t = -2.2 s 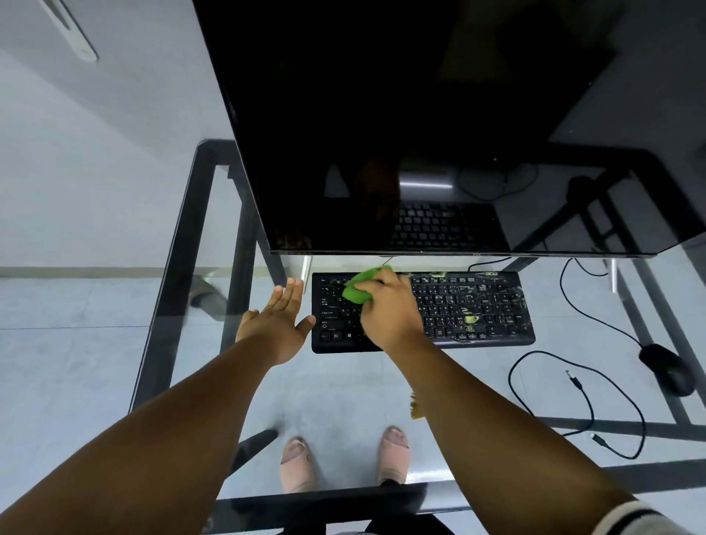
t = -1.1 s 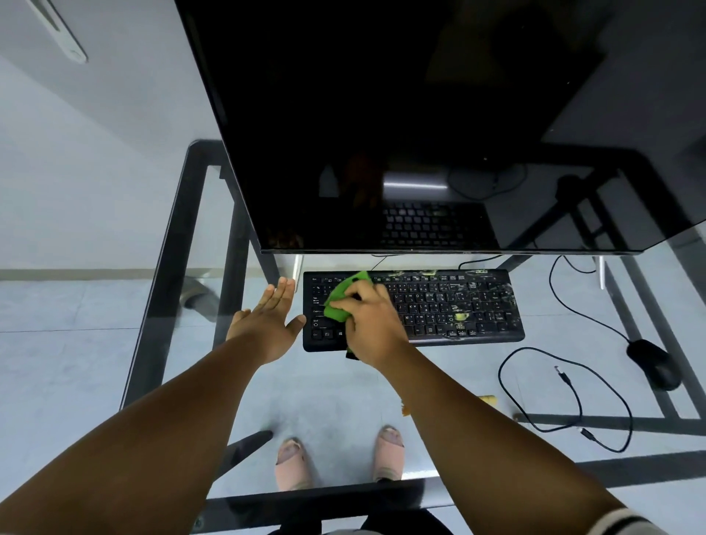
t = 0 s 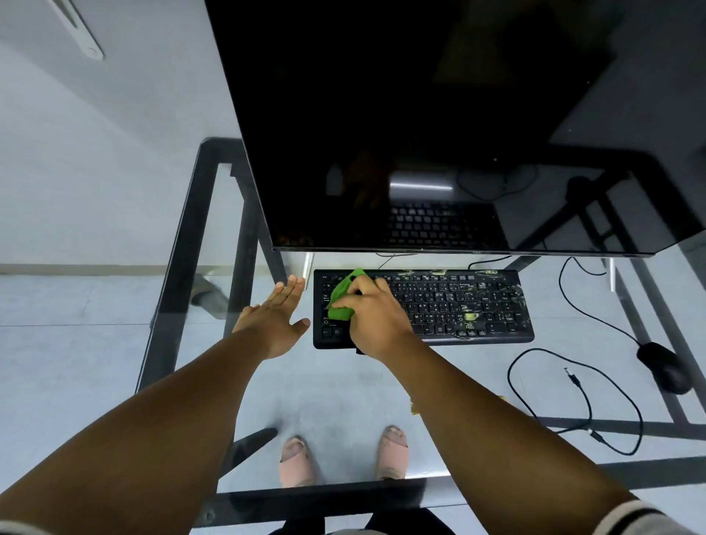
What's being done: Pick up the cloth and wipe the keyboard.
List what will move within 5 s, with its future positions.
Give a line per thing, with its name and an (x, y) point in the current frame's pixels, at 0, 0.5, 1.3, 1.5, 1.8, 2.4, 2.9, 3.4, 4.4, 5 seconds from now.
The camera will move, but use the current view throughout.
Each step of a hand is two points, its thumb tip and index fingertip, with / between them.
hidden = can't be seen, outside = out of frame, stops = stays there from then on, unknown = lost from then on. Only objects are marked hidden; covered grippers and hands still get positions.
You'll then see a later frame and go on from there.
green cloth with black trim: (343, 295) (390, 276) (428, 267) (428, 269) (433, 265) (435, 275) (484, 279) (494, 278) (493, 280) (519, 294)
left hand: (307, 317)/(303, 277) (348, 324)/(322, 276) (352, 347)/(339, 261) (352, 348)/(339, 261) (364, 348)/(359, 261) (379, 353)/(376, 265) (390, 353)/(372, 265) (417, 340)/(374, 265) (446, 351)/(423, 269) (448, 357)/(425, 267)
right hand: (362, 316)/(334, 303) (390, 300)/(392, 267) (439, 286)/(433, 260) (442, 284)/(433, 261) (449, 281)/(436, 259) (447, 289)/(441, 263) (489, 298)/(486, 275) (501, 298)/(494, 274) (505, 302)/(487, 277) (536, 320)/(516, 292)

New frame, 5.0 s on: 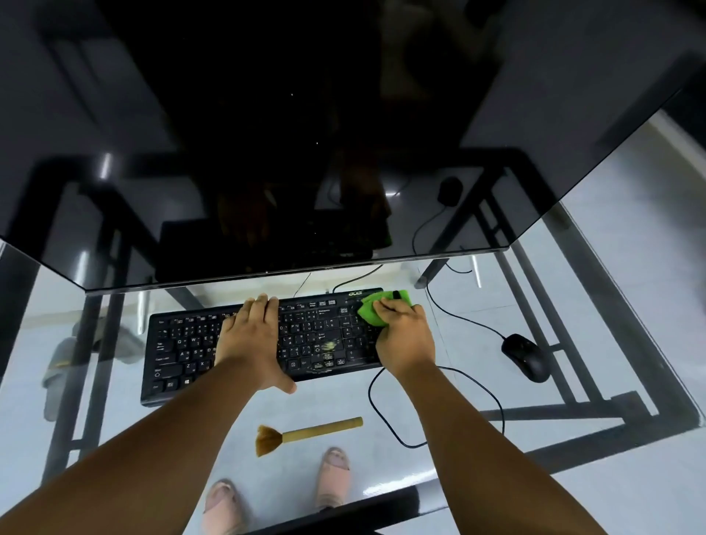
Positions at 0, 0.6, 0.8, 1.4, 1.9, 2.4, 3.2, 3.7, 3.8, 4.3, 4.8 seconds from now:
green cloth with black trim: (377, 306) (344, 304) (347, 336) (318, 323) (279, 333) (237, 347) (223, 351) (209, 358) (238, 351) (239, 367) (281, 366)
left hand: (298, 385)/(272, 291) (299, 384)/(274, 291) (300, 382)/(264, 291) (236, 388)/(169, 316) (212, 396)/(156, 319) (189, 396)/(155, 325) (157, 397)/(130, 342) (152, 397)/(132, 342) (154, 397)/(133, 341) (158, 397)/(131, 343) (181, 405)/(131, 343)
right hand: (393, 330)/(376, 303) (361, 329)/(336, 300) (368, 358)/(340, 344) (320, 354)/(316, 322) (290, 358)/(270, 340) (240, 372)/(227, 357) (234, 381)/(219, 361) (221, 386)/(204, 363) (244, 379)/(233, 352) (242, 391)/(230, 374) (283, 382)/(275, 368)

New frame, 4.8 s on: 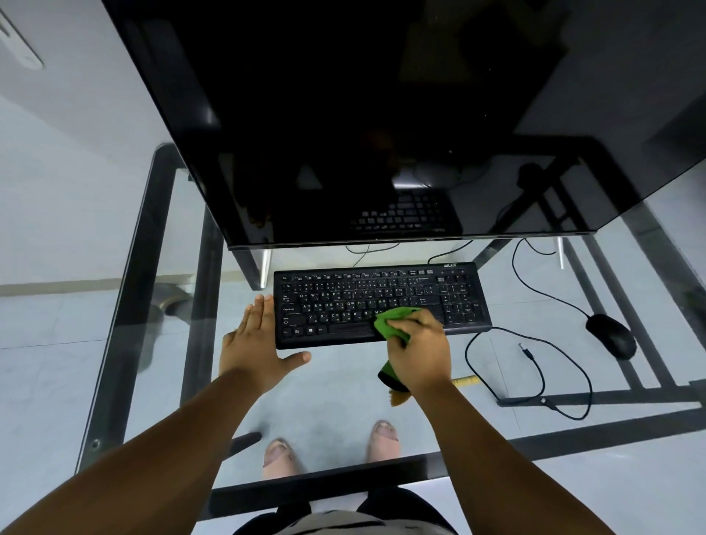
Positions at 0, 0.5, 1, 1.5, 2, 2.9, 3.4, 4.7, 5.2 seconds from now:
green cloth with black trim: (393, 323) (413, 328) (433, 324) (433, 316) (477, 320) (463, 283) (463, 289) (434, 284) (403, 276)
left hand: (311, 349)/(266, 293) (357, 343)/(323, 276) (375, 339)/(351, 264) (383, 344)/(359, 265) (384, 346)/(364, 261) (387, 348)/(366, 262) (387, 347)/(366, 262) (370, 344)/(324, 266) (335, 346)/(291, 266)
right hand: (396, 336)/(386, 324) (426, 348)/(408, 339) (445, 346)/(428, 332) (446, 340)/(429, 320) (486, 340)/(473, 323) (476, 300)/(459, 285) (479, 306)/(459, 291) (439, 298)/(425, 288) (405, 284)/(399, 277)

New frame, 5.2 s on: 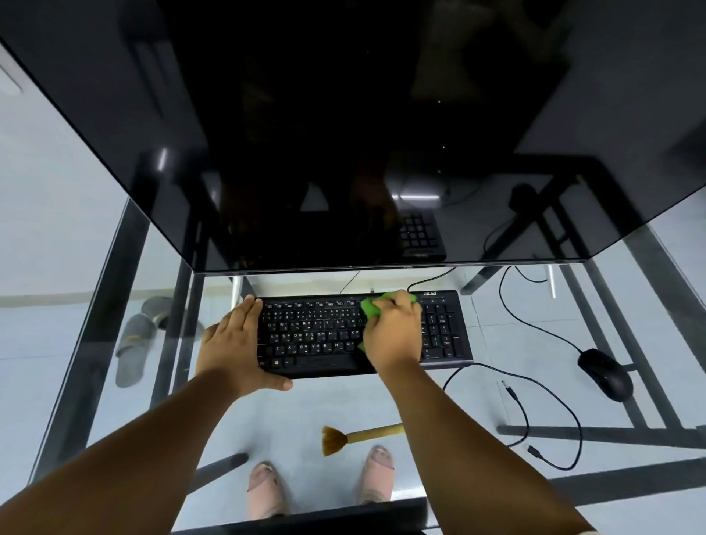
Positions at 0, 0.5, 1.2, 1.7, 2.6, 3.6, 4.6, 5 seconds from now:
green cloth with black trim: (376, 306) (348, 308) (334, 292) (298, 295) (317, 317) (315, 372) (263, 439) (267, 440)
small wooden-handled brush: (371, 434) (371, 434) (371, 434) (371, 434) (371, 434) (371, 434) (371, 434) (364, 421)
left hand: (296, 382)/(257, 294) (279, 383)/(255, 292) (277, 381)/(244, 288) (278, 381)/(236, 291) (292, 291)/(279, 291) (281, 390)/(295, 356) (248, 419)/(223, 401) (250, 416)/(232, 416)
right hand: (377, 314)/(373, 305) (353, 315)/(344, 309) (336, 306)/(333, 285) (304, 308)/(299, 289) (324, 334)/(342, 337) (341, 342)/(330, 335) (340, 428)/(347, 405) (359, 441)/(361, 427)

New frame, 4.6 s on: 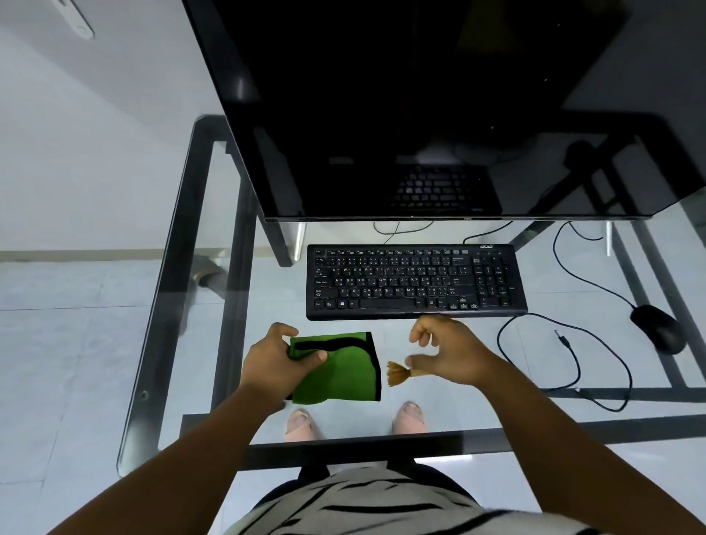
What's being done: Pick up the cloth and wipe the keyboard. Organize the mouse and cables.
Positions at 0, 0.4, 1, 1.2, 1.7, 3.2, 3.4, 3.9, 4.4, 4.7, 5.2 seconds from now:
green cloth with black trim: (336, 370) (340, 371) (347, 374) (348, 374) (350, 390) (376, 365) stops
black keyboard: (415, 280) (415, 280) (415, 280) (415, 280) (415, 280) (415, 280) (415, 280) (414, 282) (423, 256) (417, 250) (416, 251)
small wooden-handled brush: (419, 372) (424, 362) (408, 373) (417, 358) (429, 348) (414, 371) stops
left hand: (324, 351)/(298, 336) (324, 349)/(308, 348) (335, 356)/(329, 346) (338, 372)/(321, 353) (338, 386)/(352, 372) (370, 337)/(358, 307) (348, 295)/(328, 269) (318, 272)/(323, 284) (326, 243)/(320, 235) (327, 239)/(318, 229) (337, 244)/(331, 241)
right hand: (408, 362)/(414, 344) (423, 376)/(426, 364) (398, 376)/(413, 366) (412, 366)/(420, 357) (427, 356)/(430, 350) (427, 329)/(439, 336) (466, 281)/(470, 290) (513, 276)/(511, 281) (535, 264)/(518, 256) (525, 252)/(511, 239) (522, 250)/(513, 237)

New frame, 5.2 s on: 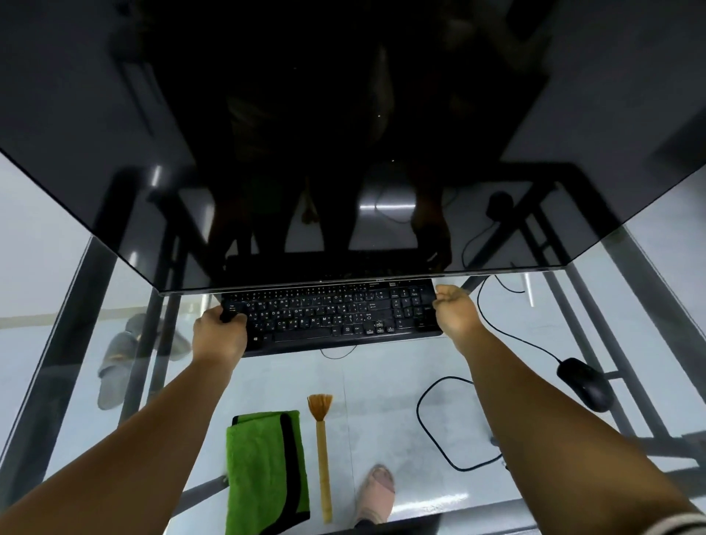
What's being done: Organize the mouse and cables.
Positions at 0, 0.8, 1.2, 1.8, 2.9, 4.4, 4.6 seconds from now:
black wired mouse: (586, 384) (584, 378) (583, 375) (521, 299) (508, 293) (516, 295) (516, 295)
black USB cable: (461, 422) (461, 422) (461, 422) (461, 422) (461, 422) (465, 330) (468, 318)
left hand: (236, 316)/(234, 312) (431, 344)/(410, 304) (436, 344)/(411, 307) (419, 324)/(394, 289) (412, 336)/(388, 300) (418, 353)/(427, 376) (383, 349)/(401, 359)
right hand: (442, 307)/(433, 293) (553, 361)/(564, 325) (571, 384)/(576, 351) (503, 298)/(527, 299) (494, 300)/(518, 293) (513, 315)/(506, 309) (518, 319)/(511, 312)

